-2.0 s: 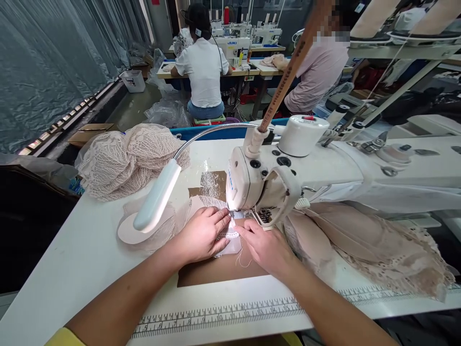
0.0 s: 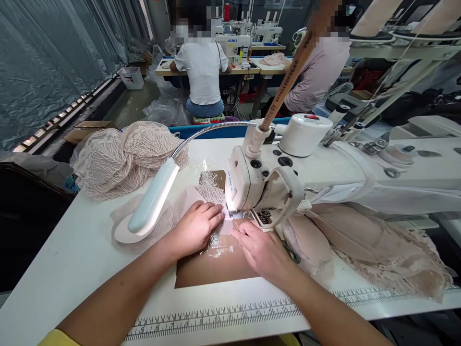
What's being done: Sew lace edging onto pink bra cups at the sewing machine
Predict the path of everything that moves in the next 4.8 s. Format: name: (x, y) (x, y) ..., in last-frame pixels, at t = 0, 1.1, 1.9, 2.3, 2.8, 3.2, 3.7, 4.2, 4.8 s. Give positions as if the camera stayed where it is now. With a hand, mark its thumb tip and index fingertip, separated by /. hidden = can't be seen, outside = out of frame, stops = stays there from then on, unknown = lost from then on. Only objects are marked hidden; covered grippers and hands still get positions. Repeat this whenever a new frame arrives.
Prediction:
pink bra cup with lace: (202, 207) (173, 242) (153, 282) (148, 284) (149, 283) (200, 299) (213, 304) (213, 317) (208, 303)
metal thread snips: (291, 253) (268, 238) (208, 297) (202, 294) (246, 300) (288, 305) (242, 248) (237, 255) (236, 254)
left hand: (212, 224)/(226, 215) (182, 251)/(194, 254) (164, 302)/(180, 295) (163, 303)/(178, 295) (153, 303)/(166, 299) (207, 336)/(223, 329) (177, 272)/(177, 266) (220, 266)/(218, 260) (219, 259)/(220, 261)
right hand: (244, 236)/(232, 234) (274, 241)/(268, 236) (218, 293)/(211, 275) (213, 286)/(212, 283) (228, 319)/(207, 310) (273, 304)/(279, 316) (233, 254)/(233, 248) (223, 254)/(219, 254) (227, 256)/(221, 250)

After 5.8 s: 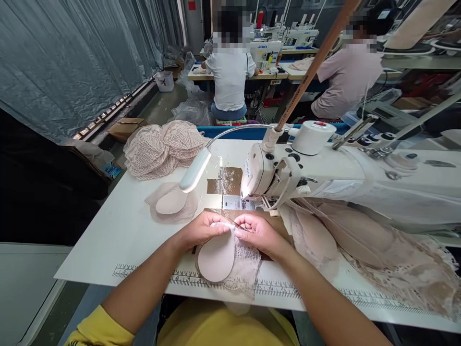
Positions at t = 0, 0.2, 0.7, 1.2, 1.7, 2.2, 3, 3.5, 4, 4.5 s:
pink bra cup with lace: (225, 259) (229, 262) (231, 262) (229, 270) (230, 272) (227, 270) (263, 280) stops
pink bra cup with lace: (171, 202) (171, 202) (171, 202) (171, 202) (171, 202) (187, 209) (205, 245) (208, 254) (210, 256) (210, 257)
metal thread snips: (238, 225) (247, 226) (249, 234) (248, 226) (240, 239) (234, 244) (229, 224) (236, 219) (230, 225) (238, 235)
left hand: (230, 229)/(233, 231) (230, 238)/(234, 224) (210, 241)/(211, 229) (227, 235)/(227, 239) (232, 241)/(231, 247) (207, 210)/(206, 204) (216, 220)/(217, 216) (224, 227)/(221, 230) (226, 230)/(223, 233) (203, 234)/(198, 234)
right hand: (236, 229)/(236, 228) (235, 230)/(241, 230) (238, 237)/(240, 240) (241, 230)/(235, 223) (232, 240)/(229, 239) (232, 248)/(224, 234) (220, 225)/(225, 234) (235, 219)/(227, 216) (228, 226)/(225, 227) (228, 234)/(234, 241)

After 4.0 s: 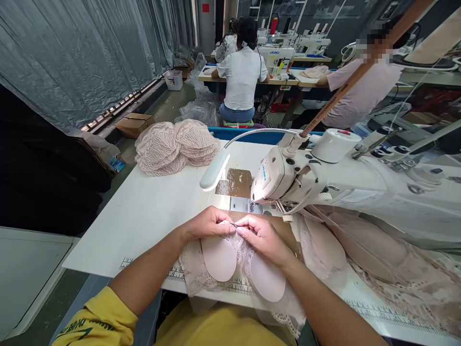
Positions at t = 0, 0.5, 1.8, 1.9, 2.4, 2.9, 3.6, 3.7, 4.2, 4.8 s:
pink bra cup with lace: (217, 257) (217, 257) (217, 253) (217, 254) (217, 255) (218, 257) (237, 242) (236, 235) (239, 225) (241, 221)
metal thread snips: (241, 227) (247, 238) (245, 230) (245, 230) (245, 230) (244, 231) (261, 227) (260, 230) (256, 228) (257, 228)
left hand: (236, 231)/(232, 234) (213, 234)/(207, 233) (236, 231)/(236, 232) (237, 231)/(235, 233) (238, 232)/(234, 236) (240, 234)/(229, 238) (228, 214)/(222, 216) (230, 206)/(229, 206) (250, 233)/(251, 216) (241, 226)/(247, 218)
right hand: (238, 228)/(235, 228) (238, 236)/(243, 243) (237, 232)/(233, 227) (237, 231)/(233, 228) (237, 232)/(233, 229) (237, 232)/(235, 231) (256, 231)/(258, 234) (258, 233)/(259, 239) (263, 233)/(251, 225) (264, 233)/(255, 226)

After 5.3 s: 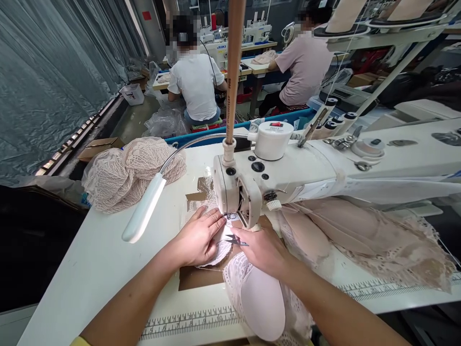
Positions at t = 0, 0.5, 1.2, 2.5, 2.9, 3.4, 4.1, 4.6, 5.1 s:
pink bra cup with lace: (211, 235) (207, 229) (206, 219) hidden hidden hidden hidden hidden hidden
metal thread snips: (237, 240) (236, 240) (234, 239) hidden hidden hidden (351, 241) (397, 263) (362, 238)
pink bra cup with lace band: hidden hidden hidden hidden hidden (298, 239) (310, 242) (338, 258) outside
left hand: (212, 241)/(226, 227) (217, 236)/(228, 231) (217, 229)/(224, 227) (39, 177)/(47, 173) (119, 186)/(104, 168) (153, 254)/(157, 236) (314, 282)/(314, 262) (352, 246)/(336, 230) outside
right hand: (244, 241)/(231, 233) (243, 241)/(231, 227) (244, 240)/(231, 228) (118, 161)/(117, 150) (158, 192)/(151, 188) (304, 240)/(299, 231) (354, 241)/(347, 240) (386, 263)/(373, 262) (355, 241)/(328, 219)

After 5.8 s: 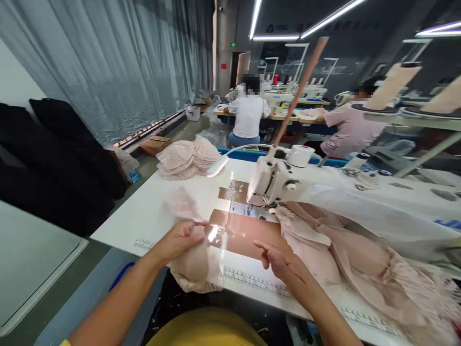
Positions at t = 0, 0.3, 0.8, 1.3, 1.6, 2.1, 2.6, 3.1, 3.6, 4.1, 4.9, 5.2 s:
metal thread snips: (268, 254) (222, 246) (261, 245) (290, 256) stops
pink bra cup with lace: (183, 206) (183, 219) (197, 221) (217, 237) (226, 264) (224, 278) (234, 276) (236, 255) (226, 263) (228, 237) (221, 252) (221, 254)
pink bra cup with lace band: (196, 263) (195, 280) (153, 245) (160, 210) stops
left hand: (204, 234)/(208, 226) (207, 258)/(216, 247) (175, 217)/(179, 211) (217, 258)/(214, 265) (231, 283)/(238, 273) (203, 283)/(227, 294) (221, 289)/(234, 274) (234, 251)/(235, 261) (215, 272)/(202, 266) (234, 258)/(239, 242) (222, 255)/(222, 254) (226, 245)/(222, 250)
right hand: (269, 250)/(254, 253) (214, 247)/(207, 244) (255, 244)/(251, 237) (231, 270)/(228, 243) (231, 255)/(238, 266) (243, 279)/(245, 282) (237, 281)/(238, 275) (249, 247)/(244, 264) (244, 260)/(254, 275) (235, 237)/(235, 247) (230, 245)/(232, 256) (228, 245)/(235, 256)

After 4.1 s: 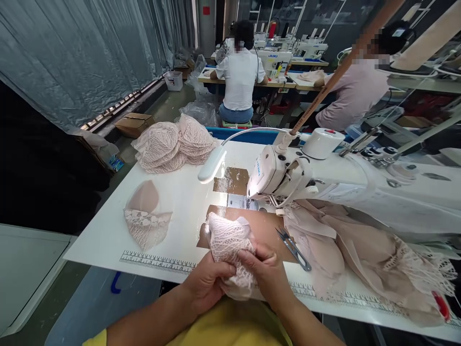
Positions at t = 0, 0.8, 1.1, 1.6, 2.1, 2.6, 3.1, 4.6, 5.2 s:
pink bra cup with lace: (232, 252) (226, 275) (226, 277) (234, 279) (216, 229) (227, 217) (232, 224) (202, 216) (196, 221)
pink bra cup with lace band: (147, 215) (147, 215) (147, 215) (147, 215) (147, 215) (147, 215) (147, 215) (147, 215) (131, 248)
left hand: (241, 275)/(243, 249) (227, 277)/(226, 270) (230, 263)/(226, 264) (239, 261)/(234, 265) (211, 210)/(206, 218) (249, 229)/(245, 234) (246, 219)/(251, 216) (199, 203)/(200, 193) (105, 247)/(111, 256)
right hand: (240, 250)/(240, 260) (235, 261)/(238, 271) (233, 260)/(241, 272) (243, 254)/(247, 264) (268, 237)/(263, 236) (260, 225)/(249, 226) (257, 223)/(247, 217) (257, 219)/(248, 213) (247, 255)/(242, 221)

